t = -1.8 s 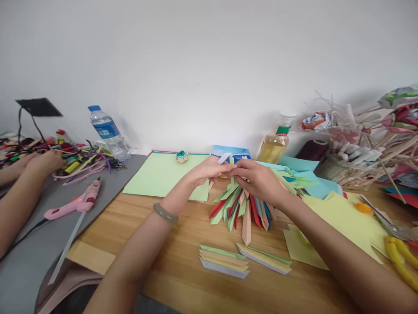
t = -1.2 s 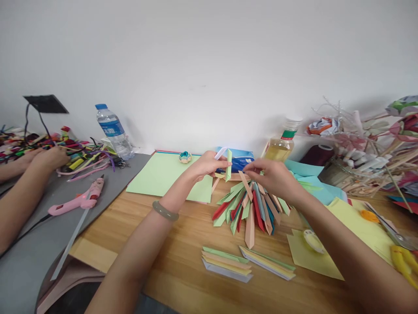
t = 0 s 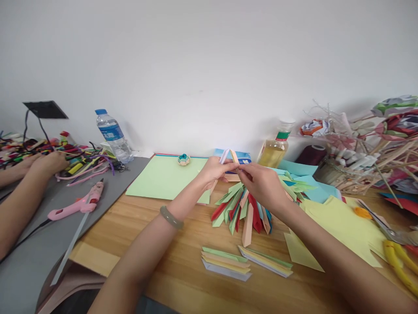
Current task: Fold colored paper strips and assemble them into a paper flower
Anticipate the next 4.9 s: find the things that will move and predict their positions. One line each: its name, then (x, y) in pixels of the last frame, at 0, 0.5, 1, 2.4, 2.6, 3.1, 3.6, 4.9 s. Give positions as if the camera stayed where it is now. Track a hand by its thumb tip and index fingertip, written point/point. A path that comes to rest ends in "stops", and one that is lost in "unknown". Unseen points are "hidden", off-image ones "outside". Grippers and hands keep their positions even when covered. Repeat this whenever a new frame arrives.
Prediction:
bundle of folded yellow, peach and green paper strips: (235, 160) (217, 149) (219, 147) (251, 171) (251, 172) (260, 166) (245, 178) outside
folded white paper strip: (224, 157) (202, 142) (204, 141) (235, 165) (235, 165) (234, 172) hidden hidden
left hand: (242, 164)/(240, 169) (220, 146)/(217, 149) (222, 145)/(219, 149) (256, 176)/(255, 175) (256, 174)/(255, 174) (243, 159)/(249, 165) (240, 161)/(257, 168) (403, 306)/(379, 290)
right hand: (241, 171)/(235, 174) (217, 181)/(216, 174) (229, 173)/(228, 171) (255, 179)/(253, 180) (254, 178)/(255, 180) (259, 174)/(261, 177) (247, 185)/(247, 188) outside/(393, 264)

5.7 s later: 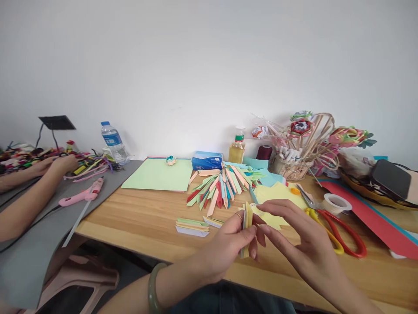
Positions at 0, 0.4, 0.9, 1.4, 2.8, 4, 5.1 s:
bundle of folded yellow, peach and green paper strips: (247, 227) (254, 230) (254, 232) (254, 235) (258, 237) (257, 226) (249, 246)
left hand: (261, 224)/(262, 229) (263, 237)/(270, 249) (264, 238)/(270, 248) (265, 242)/(270, 253) (261, 239)/(270, 257) (274, 232)/(270, 251) (249, 246)/(247, 251)
right hand: (263, 223)/(257, 208) (262, 226)/(255, 212) (260, 223)/(254, 213) (259, 224)/(259, 221) (262, 228)/(262, 230) (262, 218)/(255, 224) (261, 251)/(248, 248)

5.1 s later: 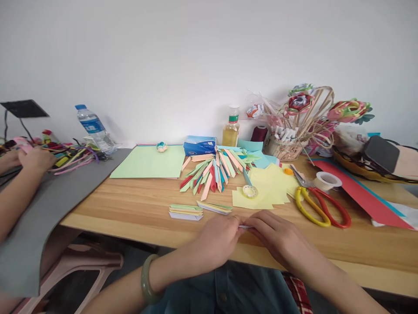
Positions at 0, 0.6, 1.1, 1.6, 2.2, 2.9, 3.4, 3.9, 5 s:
bundle of folded yellow, peach and green paper strips: (244, 227) (245, 227) (242, 226) (240, 227) (246, 231) (245, 244) (241, 227) (233, 226) (235, 222)
left hand: (244, 226)/(241, 231) (237, 225)/(239, 229) (236, 225)/(238, 228) (239, 226)/(236, 227) (237, 230)/(237, 234) (234, 244)/(234, 249) (251, 234)/(248, 249) (242, 213)/(244, 228) (243, 204)/(244, 220)
right hand: (255, 231)/(242, 229) (257, 229)/(248, 225) (251, 226)/(245, 227) (250, 223)/(246, 229) (255, 232)/(252, 239) (263, 238)/(250, 238) (251, 221)/(245, 210) (234, 250)/(236, 201) (246, 197)/(234, 203)

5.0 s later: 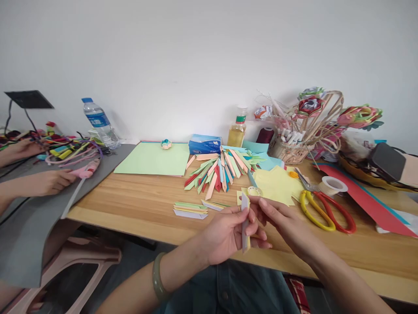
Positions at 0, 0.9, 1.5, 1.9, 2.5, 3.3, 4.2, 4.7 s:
bundle of folded yellow, peach and green paper strips: (246, 222) (248, 240) (261, 201) (260, 205) (260, 205) (260, 205) (259, 205) (256, 203)
stack of folded pastel paper strips: (216, 206) (216, 206) (216, 206) (223, 207) (241, 227) stops
left hand: (253, 205)/(253, 221) (253, 245)/(240, 252) (212, 210)/(217, 204) (218, 205)/(222, 206) (237, 224)/(238, 226) (232, 230)/(235, 228) (245, 234)/(237, 226) (235, 200)/(236, 201)
right hand: (256, 198)/(241, 204) (255, 242)/(246, 243) (277, 203)/(273, 203) (280, 204)/(277, 196) (257, 235)/(244, 227) (256, 237)/(246, 228) (270, 209)/(265, 203) (268, 206)/(266, 207)

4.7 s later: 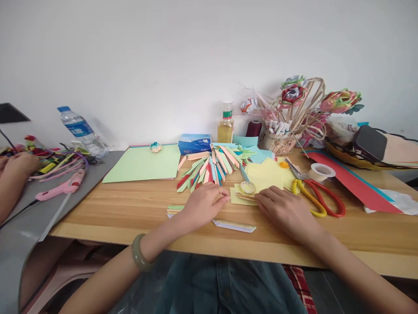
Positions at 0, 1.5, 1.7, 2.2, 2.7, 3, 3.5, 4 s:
bundle of folded yellow, peach and green paper strips: (250, 198) (244, 202) (244, 204) (245, 204) (244, 209) (248, 210) stops
left hand: (227, 197)/(229, 199) (231, 197)/(235, 210) (228, 200)/(238, 199) (233, 201)/(238, 221) (238, 214)/(246, 219) (244, 219)/(251, 223) (246, 220)/(252, 224) (240, 209)/(242, 224)
right hand: (260, 200)/(259, 201) (255, 206)/(244, 198) (258, 203)/(246, 198) (252, 200)/(246, 192) (257, 204)/(248, 185) (254, 205)/(248, 190) (254, 203)/(247, 188) (259, 203)/(248, 194)

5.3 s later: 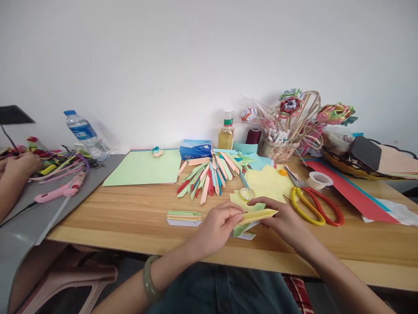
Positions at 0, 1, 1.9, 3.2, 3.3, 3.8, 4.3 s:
bundle of folded yellow, peach and green paper strips: (255, 217) (248, 206) (255, 208) (243, 227) (238, 223) (225, 220) (234, 226)
left hand: (242, 213)/(249, 225) (238, 211)/(246, 217) (236, 239)/(236, 243) (243, 227)/(248, 221) (240, 224)/(244, 220) (229, 215)/(232, 218) (226, 218)/(229, 221)
right hand: (259, 217)/(248, 208) (251, 214)/(243, 203) (265, 215)/(262, 214) (245, 231)/(231, 230) (245, 231)/(232, 223) (245, 238)/(228, 220) (262, 187)/(257, 187)

